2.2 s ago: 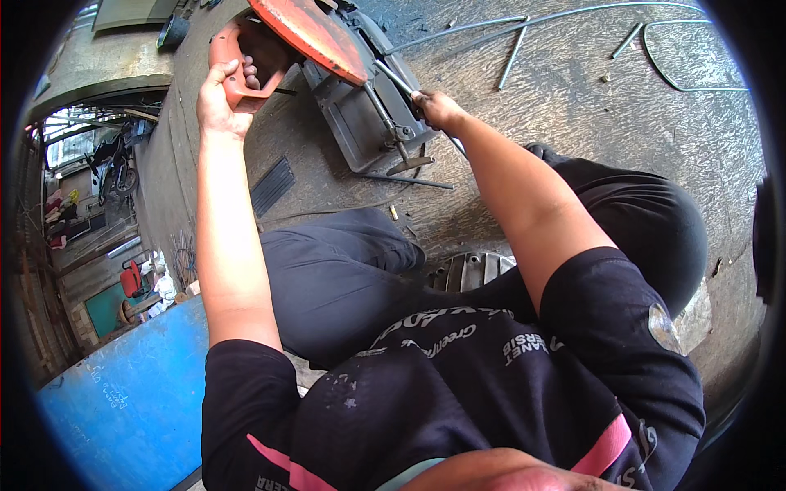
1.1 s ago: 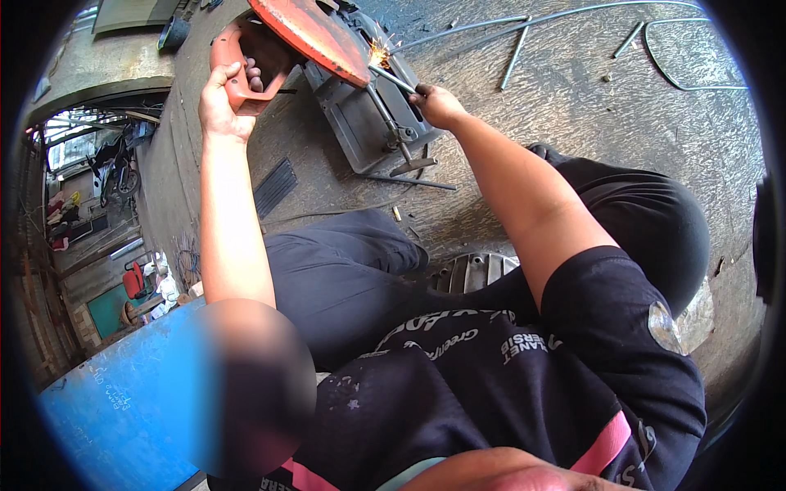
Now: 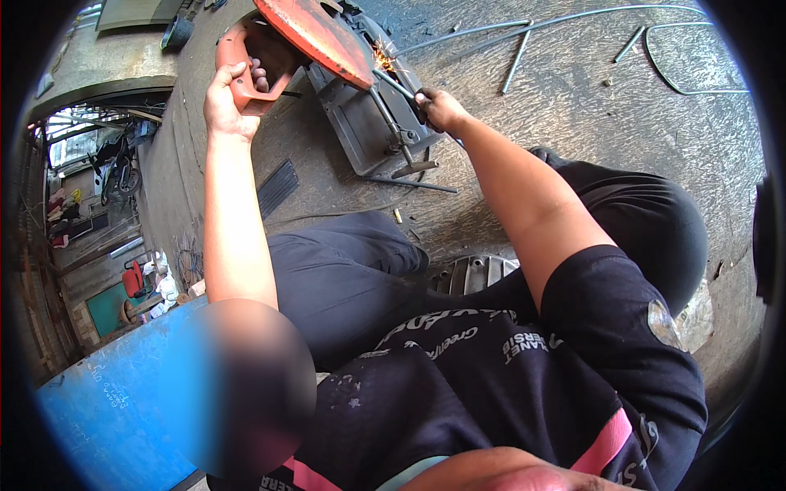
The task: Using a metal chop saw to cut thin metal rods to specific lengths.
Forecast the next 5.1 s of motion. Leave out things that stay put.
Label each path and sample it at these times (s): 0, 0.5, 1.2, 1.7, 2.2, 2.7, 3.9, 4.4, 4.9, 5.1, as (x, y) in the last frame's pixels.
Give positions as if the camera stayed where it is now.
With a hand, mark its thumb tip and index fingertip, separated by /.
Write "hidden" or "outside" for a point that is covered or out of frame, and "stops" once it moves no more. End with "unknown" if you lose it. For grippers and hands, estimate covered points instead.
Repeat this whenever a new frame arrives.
short metal rod: (421, 106) (424, 114) (423, 104) (422, 102) (422, 105) (424, 116) (425, 114) (444, 84) (459, 47) (479, 47)
right hand: (416, 97)/(416, 106) (414, 99)/(411, 114) (411, 107)/(420, 102) (412, 96)/(417, 100) (413, 96)/(414, 109) (412, 97)/(408, 112) (406, 97)/(411, 112) (428, 67)/(431, 74) (471, 29)/(462, 37) (472, 42)/(467, 42)

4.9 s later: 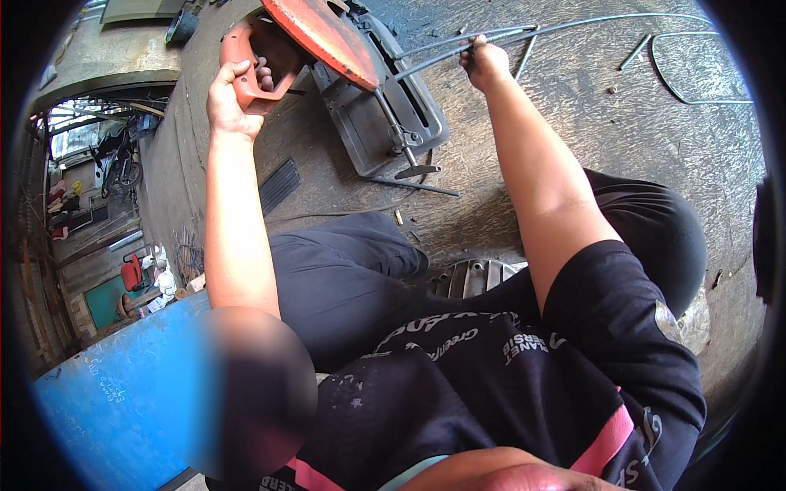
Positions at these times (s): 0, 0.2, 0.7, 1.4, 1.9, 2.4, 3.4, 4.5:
short metal rod: (464, 50) (484, 51) (458, 69) (476, 67) (439, 92) (428, 110) stops
right hand: (477, 33)/(468, 40) (477, 46)/(472, 46) (463, 56)/(457, 37) (462, 74)/(461, 79) (435, 85)/(434, 95) (422, 98)/(417, 114) (417, 103)/(417, 103) (419, 97)/(416, 105)

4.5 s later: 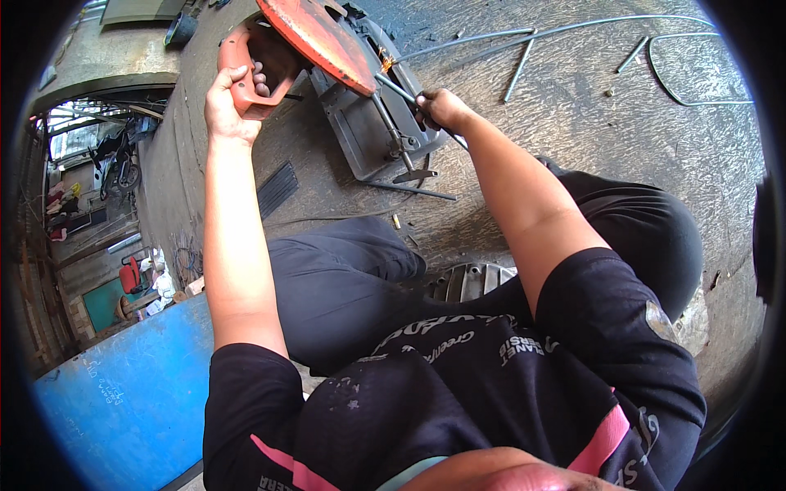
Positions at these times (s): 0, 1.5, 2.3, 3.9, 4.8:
short metal rod: (425, 109) (426, 102) (446, 59) (439, 52) (450, 65)
right hand: (417, 101)/(414, 109) (416, 100)/(418, 107) (427, 62)/(422, 64) (421, 57)/(416, 58) (432, 63)/(435, 62)

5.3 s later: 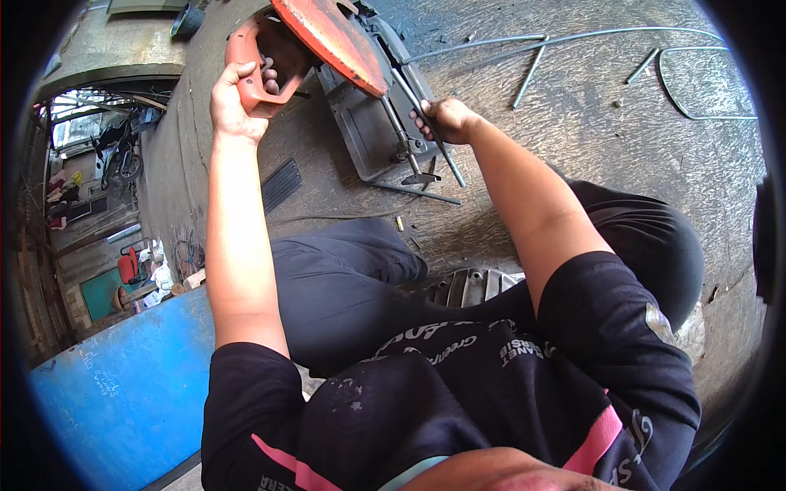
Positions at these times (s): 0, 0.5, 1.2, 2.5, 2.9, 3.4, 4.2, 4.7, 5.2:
short metal rod: (430, 125) (427, 129) (436, 105) (442, 100) (437, 99) (436, 109) (435, 126) stops
right hand: (420, 103)/(413, 117) (409, 112)/(413, 118) (422, 106)/(432, 101) (423, 100)/(430, 97) (424, 100)/(431, 93) (422, 93)/(424, 103) (417, 103)/(420, 119) (416, 102)/(410, 119) (411, 107)/(416, 117)

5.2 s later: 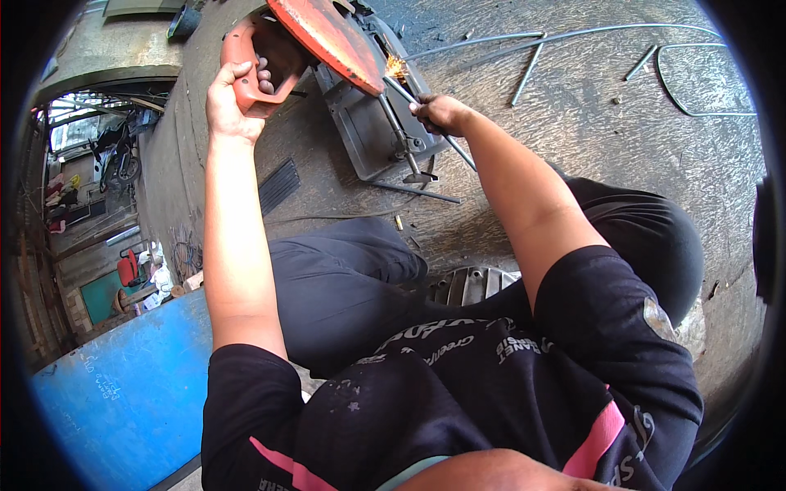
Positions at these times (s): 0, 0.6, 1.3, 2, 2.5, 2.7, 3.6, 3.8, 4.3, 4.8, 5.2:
short metal rod: (432, 122) (434, 123) (448, 125) (434, 126) (435, 110) (438, 107) (436, 103) (435, 98) (430, 111) (461, 91) outside
left hand: (245, 66)/(257, 59) (245, 65)/(258, 58) (245, 63)/(258, 58) (245, 66)/(257, 55) (244, 64)/(258, 57) (245, 62)/(259, 57) (245, 63)/(258, 57) (243, 65)/(256, 58) (246, 64)/(259, 58) (251, 60)/(260, 59) (263, 48)/(269, 54)
right hand: (408, 107)/(413, 116) (413, 100)/(417, 121) (435, 105)/(427, 119) (416, 104)/(416, 120) (414, 107)/(424, 104) (421, 99)/(427, 106) (416, 104)/(425, 97) (419, 100)/(427, 92) (418, 95)/(415, 110) (449, 57)/(443, 72) outside

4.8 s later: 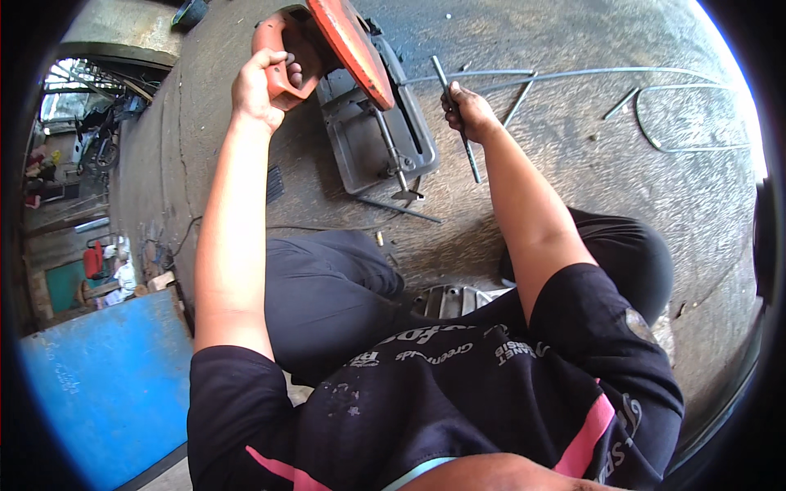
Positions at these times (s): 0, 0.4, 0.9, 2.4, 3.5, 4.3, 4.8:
short metal rod: (457, 118) (484, 22) outside (112, 129) (95, 90) outside (160, 5)
left hand: (280, 53)/(287, 55) (294, 45)/(297, 51) (304, 40)/(307, 54) unknown
right hand: (451, 86)/(443, 98) outside outside (127, 131)/(102, 135) (110, 91)/(90, 108) unknown

